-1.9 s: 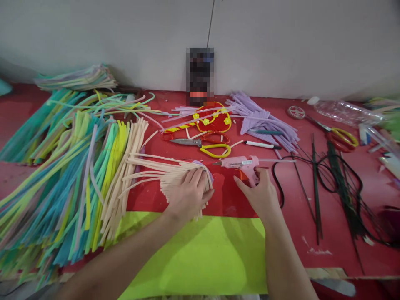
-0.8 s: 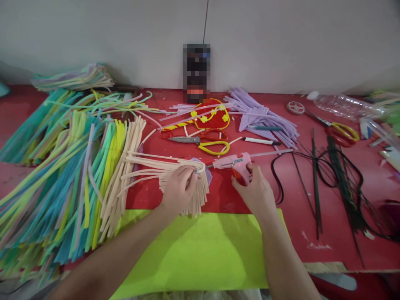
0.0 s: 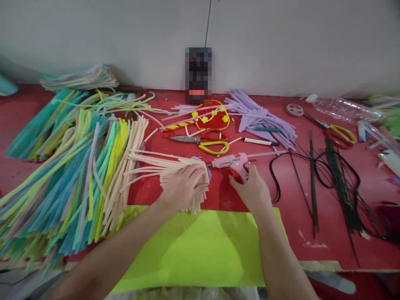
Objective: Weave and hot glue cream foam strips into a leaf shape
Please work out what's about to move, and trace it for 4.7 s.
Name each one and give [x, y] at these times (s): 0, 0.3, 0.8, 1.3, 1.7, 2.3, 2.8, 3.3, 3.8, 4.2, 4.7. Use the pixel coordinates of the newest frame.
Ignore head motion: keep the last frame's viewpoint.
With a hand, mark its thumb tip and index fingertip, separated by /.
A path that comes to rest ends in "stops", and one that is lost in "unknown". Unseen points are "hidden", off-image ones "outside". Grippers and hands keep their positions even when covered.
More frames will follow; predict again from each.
left hand: [208, 185]/[204, 176] [210, 189]/[204, 177] [207, 176]/[206, 173] [203, 166]/[201, 164] stops
right hand: [231, 175]/[241, 168] [231, 175]/[240, 168] [231, 175]/[241, 167] [232, 176]/[241, 168] [233, 175]/[241, 168] [233, 175]/[240, 168] [234, 176]/[241, 169] [235, 178]/[242, 170] [236, 179]/[243, 172] stops

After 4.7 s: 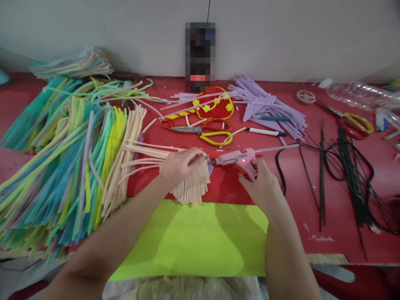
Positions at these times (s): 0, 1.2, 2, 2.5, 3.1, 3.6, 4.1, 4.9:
pink hot glue gun: [241, 159] [241, 162] [242, 164] [242, 165] [250, 163] [271, 157] [266, 158] [266, 158]
left hand: [205, 156]/[203, 156] [205, 157]/[202, 157] [205, 156]/[202, 157] [205, 157]/[203, 157] [210, 164]/[204, 160] [214, 177]/[208, 162] [198, 156]/[202, 153] [203, 157]/[202, 154]
right hand: [240, 174]/[247, 167] [243, 178]/[248, 170] [245, 179]/[249, 173] [246, 181]/[249, 173] [248, 176]/[257, 170] [259, 165]/[277, 163] unknown

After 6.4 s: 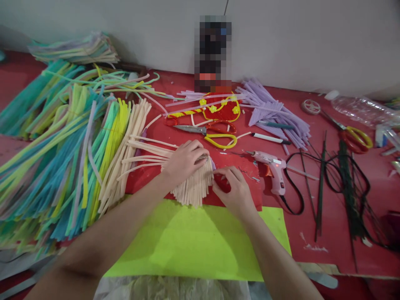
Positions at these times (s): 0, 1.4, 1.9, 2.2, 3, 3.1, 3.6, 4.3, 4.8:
right hand: [217, 181]/[213, 176] [218, 179]/[213, 177] [218, 178]/[213, 176] [218, 178]/[213, 175] [222, 172]/[213, 163] [221, 173]/[212, 161] [221, 173]/[211, 161] [221, 172]/[212, 160] [221, 172]/[211, 163]

